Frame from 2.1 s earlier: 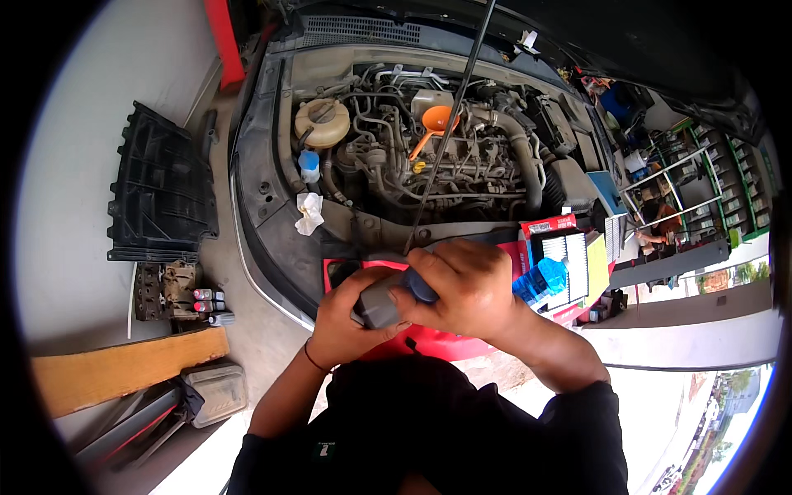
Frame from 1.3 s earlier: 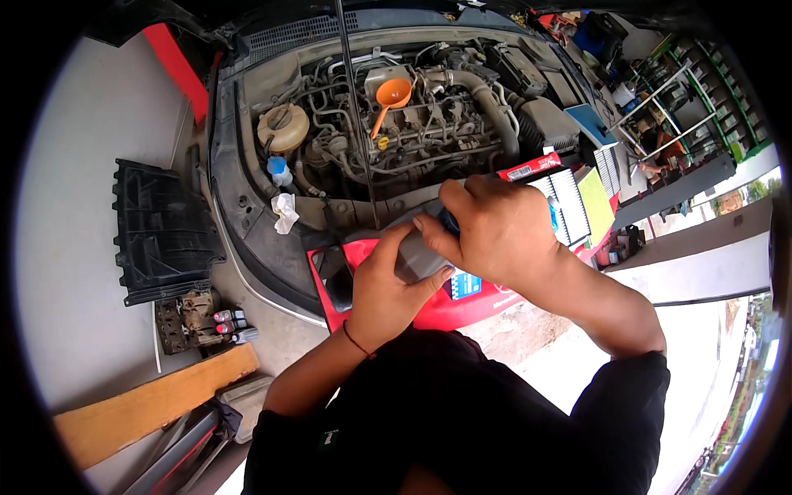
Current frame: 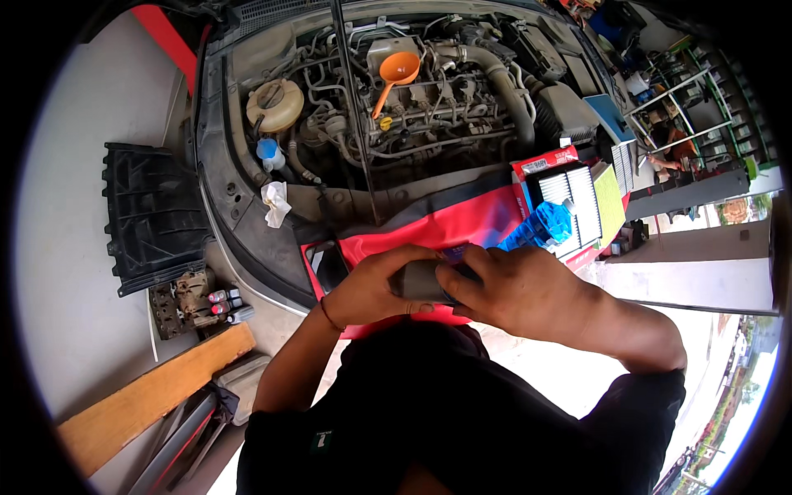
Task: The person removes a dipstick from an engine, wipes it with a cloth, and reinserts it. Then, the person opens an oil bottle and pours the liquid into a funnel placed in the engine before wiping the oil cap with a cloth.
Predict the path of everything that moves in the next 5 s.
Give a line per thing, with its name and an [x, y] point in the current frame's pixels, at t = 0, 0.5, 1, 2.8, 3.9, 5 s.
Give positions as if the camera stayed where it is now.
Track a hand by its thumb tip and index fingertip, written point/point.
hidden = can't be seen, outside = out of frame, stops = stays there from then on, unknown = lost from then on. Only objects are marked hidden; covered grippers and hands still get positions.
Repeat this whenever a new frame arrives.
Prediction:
grey motor oil bottle with blue label: [423, 281] [427, 249] [424, 240] [452, 220] [449, 215] [478, 88]
blue bottle cap: [460, 257] [485, 184] [472, 204] [467, 197] stops
left hand: [431, 311]/[438, 256] [422, 273]/[424, 228] [422, 264]/[416, 221] [462, 238]/[455, 201] [453, 239]/[442, 201] [385, 105]/[378, 112]
right hand: [478, 300]/[466, 277] [483, 196]/[483, 166] [466, 212]/[470, 181] [476, 212]/[480, 207] [550, 327]/[547, 316] [483, 91]/[491, 72]

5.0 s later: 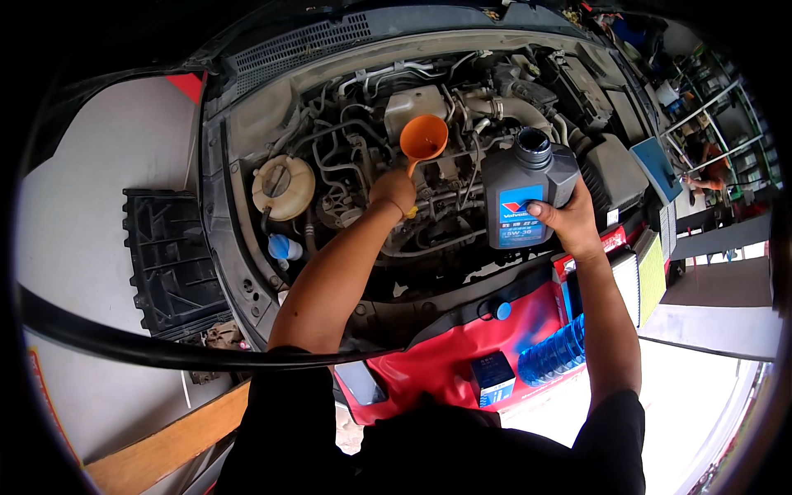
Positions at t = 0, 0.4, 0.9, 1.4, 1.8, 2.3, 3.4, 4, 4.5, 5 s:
grey motor oil bottle with blue label: [525, 194] [502, 175] [505, 174] [508, 176] [508, 175] [507, 173] [488, 138] [490, 102] [515, 116] [556, 219]
left hand: [412, 182]/[405, 188] [406, 174]/[406, 177] [412, 173]/[406, 176] [408, 175]/[407, 177] [408, 174]/[407, 176] [410, 173]/[406, 176] [410, 174]/[405, 176] [411, 176]/[404, 177] [411, 175]/[403, 169] [250, 312]/[234, 297]
right hand: [531, 207]/[540, 163] [503, 171]/[509, 144] [492, 165]/[501, 142] [493, 164]/[502, 145] [492, 163]/[501, 142] [492, 161]/[502, 143] [480, 128]/[497, 104] [488, 103]/[510, 78] [516, 121]/[537, 94] [575, 245]/[574, 176]

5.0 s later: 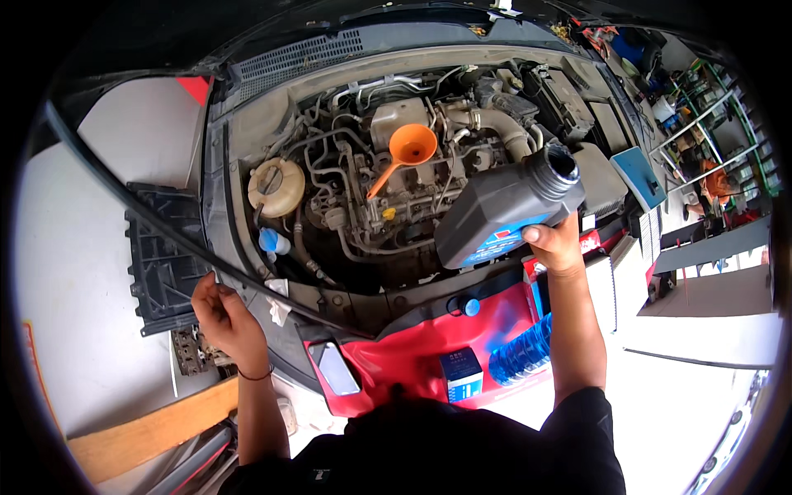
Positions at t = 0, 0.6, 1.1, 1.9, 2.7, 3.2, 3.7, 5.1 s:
grey motor oil bottle with blue label: [507, 210] [394, 448] [349, 488] outside [210, 482] [222, 461] [211, 463] [230, 459]
blue bottle cap: [470, 307] [471, 305] [478, 272] [273, 476] [251, 421] [249, 429] [242, 432] [242, 428]
left hand: [235, 282]/[223, 268] [399, 421]/[363, 375] [367, 441]/[329, 414] [279, 494]/[250, 480] [247, 462]/[227, 453] [259, 450]/[243, 439] [253, 452]/[237, 444] [258, 449]/[243, 441]
right hand: [523, 232]/[528, 172] [473, 341]/[475, 284] [477, 312]/[471, 281] outside [226, 424]/[242, 437] [248, 436]/[238, 437] [243, 441]/[234, 433] [245, 435]/[248, 425]

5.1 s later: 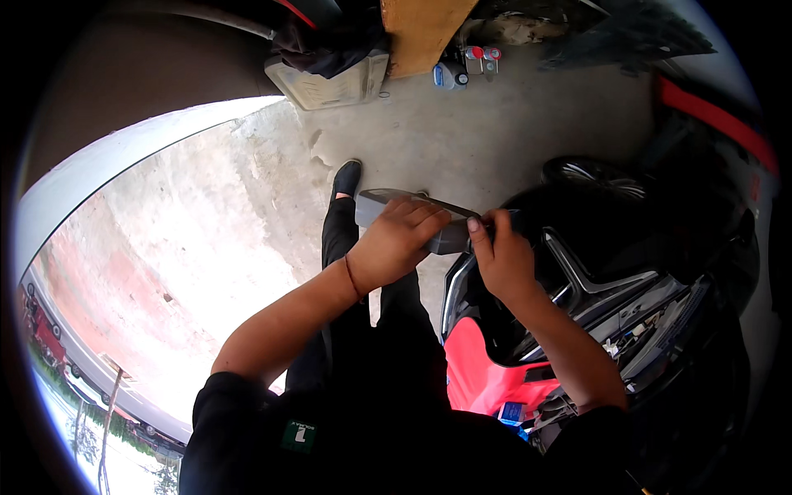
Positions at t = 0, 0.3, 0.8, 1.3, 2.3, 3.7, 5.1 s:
grey motor oil bottle with blue label: [415, 220] [406, 193] [416, 158] [405, 123] [491, 148] hidden hidden
blue bottle cap: [484, 229] [475, 224] [457, 191] [429, 150] [434, 108] hidden hidden
left hand: [419, 245]/[447, 220] [413, 226]/[436, 204] [410, 198]/[431, 179] [397, 156]/[406, 138] [316, 206]/[319, 186] [599, 361]/[606, 356] [602, 352]/[605, 346]
right hand: [466, 232]/[480, 230] [470, 224]/[482, 217] [452, 198]/[461, 191] [417, 157]/[434, 154] [478, 310]/[485, 300] [489, 447]/[491, 445] [494, 434]/[496, 432]

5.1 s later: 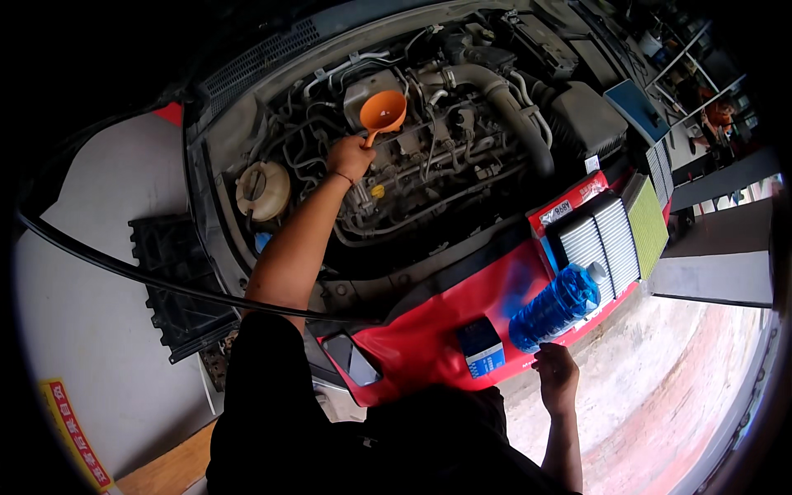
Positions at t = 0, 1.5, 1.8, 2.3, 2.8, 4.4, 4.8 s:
orange plastic funnel: [382, 113] [383, 123] [380, 126] [388, 121] [383, 105] [584, 390] [353, 480]
small blue cardboard box: [480, 348] [479, 343] [485, 351] [474, 359] [462, 183] [585, 383] [370, 440]
left hand: [374, 151]/[367, 149] [373, 153]/[367, 154] [371, 154]/[366, 153] [376, 159]/[369, 156] [370, 147]/[364, 141] [245, 344]/[249, 327] [377, 482]/[367, 473]
right hand: [542, 356]/[542, 348] [475, 365]/[488, 344] [487, 384]/[500, 361] [488, 348]/[490, 345] [483, 180]/[492, 180] [583, 355]/[575, 350] [399, 429]/[403, 428]

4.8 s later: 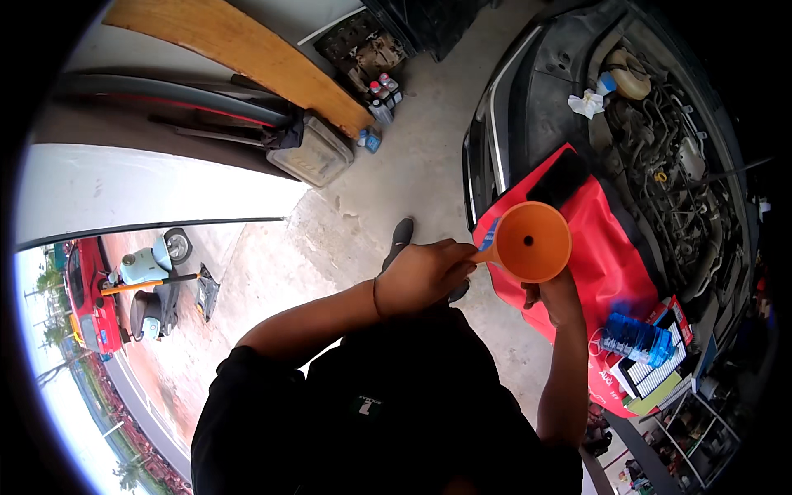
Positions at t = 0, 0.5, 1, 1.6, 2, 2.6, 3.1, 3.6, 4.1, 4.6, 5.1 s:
orange plastic funnel: [531, 243] [352, 177] [355, 163] [355, 163] [355, 163] [355, 163] [355, 163] [355, 163] [355, 163] hidden hidden
left hand: [468, 271]/[473, 252] [345, 207]/[345, 207] [351, 185]/[351, 185] [348, 187]/[344, 182] [322, 278]/[320, 275] [332, 193]/[337, 186] [523, 184]/[538, 167] [572, 243]/[587, 237] [559, 301]/[570, 286] [551, 341]/[560, 318] [578, 171]/[572, 154]
right hand: [534, 264]/[526, 267] [374, 194]/[375, 195] [372, 178]/[375, 175] [399, 191]/[402, 191] [406, 205]/[409, 204] [473, 313]/[480, 307] [550, 337]/[552, 331] [571, 390]/[574, 385] [683, 386]/[680, 394] [693, 370]/[688, 381] [694, 369]/[692, 373]

